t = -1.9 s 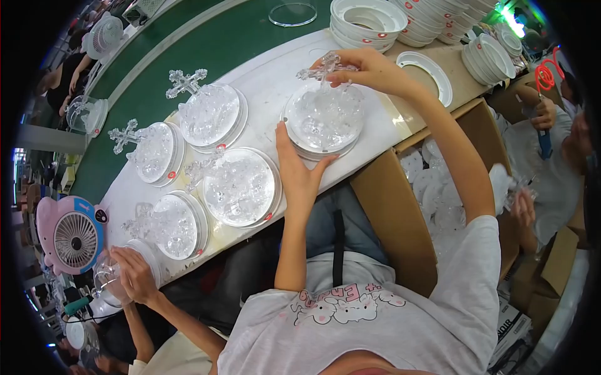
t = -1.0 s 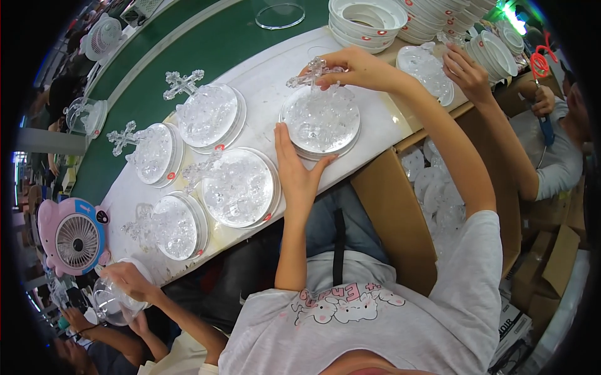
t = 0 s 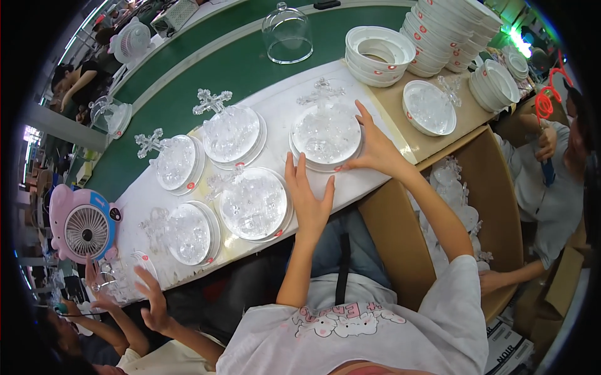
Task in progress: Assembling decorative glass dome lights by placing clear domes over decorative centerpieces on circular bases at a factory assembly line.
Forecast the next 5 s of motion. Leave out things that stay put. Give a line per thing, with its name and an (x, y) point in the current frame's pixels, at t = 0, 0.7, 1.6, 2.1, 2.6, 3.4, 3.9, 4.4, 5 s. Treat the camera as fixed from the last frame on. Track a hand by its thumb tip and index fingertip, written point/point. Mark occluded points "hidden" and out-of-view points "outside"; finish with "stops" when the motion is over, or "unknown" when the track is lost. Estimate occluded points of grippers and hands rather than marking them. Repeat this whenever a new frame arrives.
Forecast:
clear cross centerpiece: (326, 127) (296, 96) stops
white ring base: (326, 142) (297, 112) stops
clear glass dome: (287, 36) (287, 36) (274, 40) (251, 15) (115, 231) (145, 253) (146, 247) (130, 265) (130, 265)
cross centerpiece on white base: (254, 203) (254, 203) (254, 203) (254, 203) (254, 203) (254, 203) (254, 203) (254, 203) (222, 225)
left hand: (334, 179)/(301, 153) (327, 180)/(309, 159) (336, 179)/(322, 159) (334, 178)/(322, 160) (219, 268)/(197, 266) (230, 242)/(183, 261) (232, 277)/(209, 280) (247, 272)/(232, 267) (256, 242)/(199, 247)
right hand: (342, 171)/(359, 103) (320, 139)/(331, 84) (272, 13)/(270, 6) outside (75, 184)/(68, 174) (130, 241)/(122, 234) (131, 245)/(120, 232) (345, 143)/(338, 125) (266, 233)/(247, 198)

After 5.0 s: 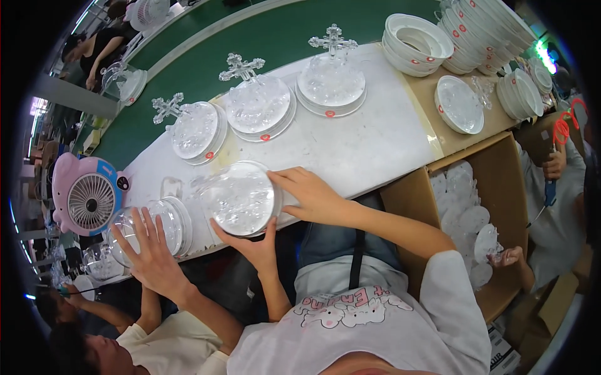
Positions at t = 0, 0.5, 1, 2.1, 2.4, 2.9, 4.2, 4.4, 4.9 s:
cross centerpiece on white base: (241, 199) (212, 193) stops
clear cross centerpiece: (463, 102) (463, 102) (463, 102) (476, 99) (501, 127) (508, 152) (351, 168) (352, 164) (339, 150)
white ring base: (458, 107) (458, 107) (458, 107) (458, 107) (458, 107) (440, 119) (339, 167) (343, 168) (343, 161)
left hand: (275, 219)/(213, 220) (243, 204)/(191, 219) (244, 217)/(200, 229) (371, 182)/(369, 158) (446, 153)/(458, 132) (415, 100)/(420, 100) (285, 128)/(329, 126) (286, 127)/(326, 125) (352, 199)/(305, 150)
right hand: (286, 210)/(270, 172) (331, 181)/(321, 164) (463, 125)/(470, 115) (497, 104)/(497, 104) (513, 142)/(507, 134) (521, 175)/(514, 159) (389, 170)/(384, 127) (384, 166)/(380, 145) (352, 150)/(358, 134)

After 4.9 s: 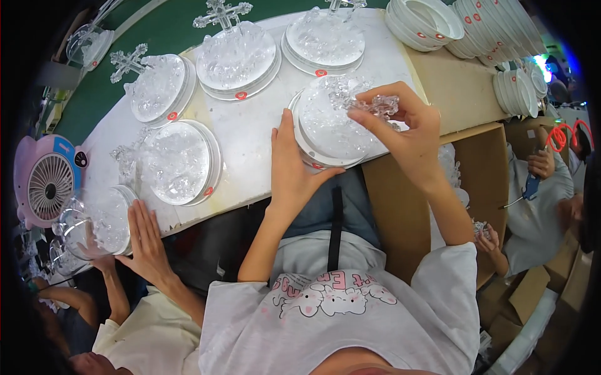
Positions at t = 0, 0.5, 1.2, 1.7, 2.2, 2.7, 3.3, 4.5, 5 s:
clear cross centerpiece: (342, 114) (333, 123) (333, 120) (332, 121) (336, 122) (333, 121) (337, 123) (351, 137) (343, 153)
left hand: (340, 171)/(291, 112) (342, 170)/(291, 113) (341, 171)/(289, 113) (340, 170)/(289, 114) (340, 169)/(293, 113) (339, 170)/(291, 113) (338, 167)/(296, 114) (338, 193)/(284, 120) (252, 165)/(296, 118)
right hand: (356, 117)/(364, 99) (335, 131)/(344, 114) (336, 129)/(342, 114) (336, 132)/(344, 120) (335, 131)/(344, 119) (333, 134)/(339, 121) (335, 141)/(346, 114) (398, 165)/(397, 147) (406, 185)/(415, 118)

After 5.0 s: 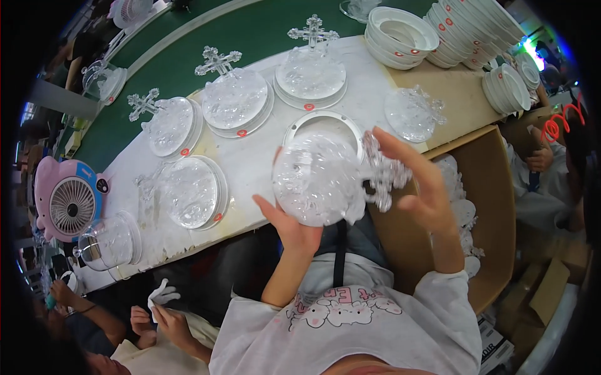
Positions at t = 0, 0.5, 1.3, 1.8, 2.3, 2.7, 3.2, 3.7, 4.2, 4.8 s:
cross centerpiece on white base: (192, 192) (192, 192) (192, 192) (192, 192) (192, 192) (190, 192) (183, 211) (165, 218) stops
clear cross centerpiece: (329, 178) (349, 140) (322, 144) (326, 148) (258, 163) (260, 167) (249, 187) (222, 190) stops
white ring base: (324, 148) (324, 148) (317, 153) (322, 156) (265, 171) (263, 175) (251, 193) (228, 196) stops
white ring base: (403, 31) (403, 31) (403, 31) (403, 31) (403, 31) (403, 31) (403, 31) (403, 31) (403, 31) (442, 19)
left hand: (248, 194)/(286, 151) (314, 192)/(276, 153) (324, 191)/(285, 144) (327, 193)/(285, 145) (284, 201)/(227, 188) (250, 212)/(193, 216) (216, 218)/(155, 236) (201, 233)/(162, 248) (319, 182)/(316, 164) (321, 179)/(311, 159)
right hand: (380, 198)/(381, 135) (377, 112)/(369, 100) (337, 117)/(332, 106) (362, 134)/(361, 112) (301, 156)/(287, 132) (301, 177)/(287, 140) (290, 205)/(274, 160) (275, 207)/(258, 171) (410, 109)/(407, 93) (443, 41)/(438, 34)

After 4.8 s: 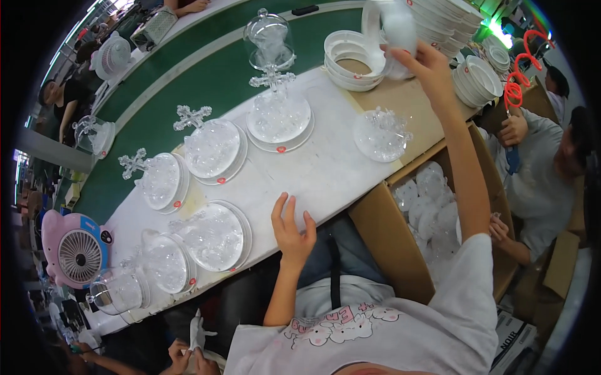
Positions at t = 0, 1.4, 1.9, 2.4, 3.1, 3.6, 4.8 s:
clear cross centerpiece: (381, 134) (378, 140) (312, 189) (292, 208) (307, 209) (304, 188) (303, 190)
white ring base: (390, 33) (301, 195) (306, 197) (293, 191) (293, 191) (299, 198) (301, 198)
left hand: (303, 213)/(289, 197) (305, 234)/(286, 206) (315, 228)/(267, 189) (320, 264)/(253, 209) (260, 221)/(278, 199) (321, 228)/(266, 193) (318, 227)/(269, 191)
right hand: (394, 57)/(389, 49) (388, 137)/(393, 128) (337, 190)/(333, 174) (310, 212)/(311, 185) (329, 189)/(316, 176) (311, 160)/(310, 146) (299, 170)/(299, 154)

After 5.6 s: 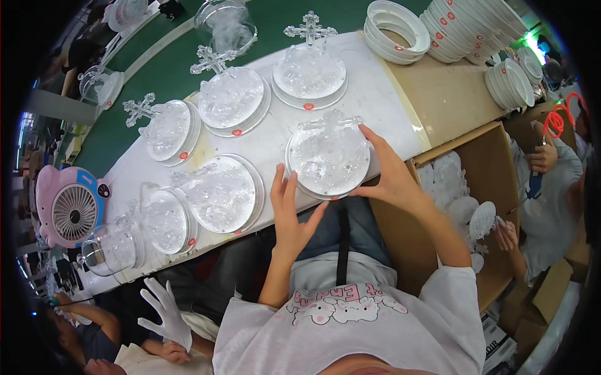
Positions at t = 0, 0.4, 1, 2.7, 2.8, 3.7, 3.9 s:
clear cross centerpiece: (329, 155) (294, 153) (307, 153) stops
white ring base: (327, 163) (296, 162) (309, 160) stops
white ring base: (398, 27) (398, 27) (398, 27) (401, 20) (409, 12) (444, 119) (500, 101)
white ring base: (395, 35) (395, 35) (395, 35) (396, 29) (403, 20) (341, 161) (363, 159)
left hand: (321, 204)/(290, 172) (254, 220)/(224, 208) (322, 225)/(308, 207) (313, 219)/(302, 196) (317, 219)/(308, 196) (389, 198)/(390, 183) (381, 218)/(385, 206)
right hand: (353, 193)/(361, 126) (316, 193)/(329, 125) (433, 353)/outside (408, 35)/(407, 28) (418, 29)/(419, 22) (470, 180)/(474, 156) (509, 141)/(511, 131)

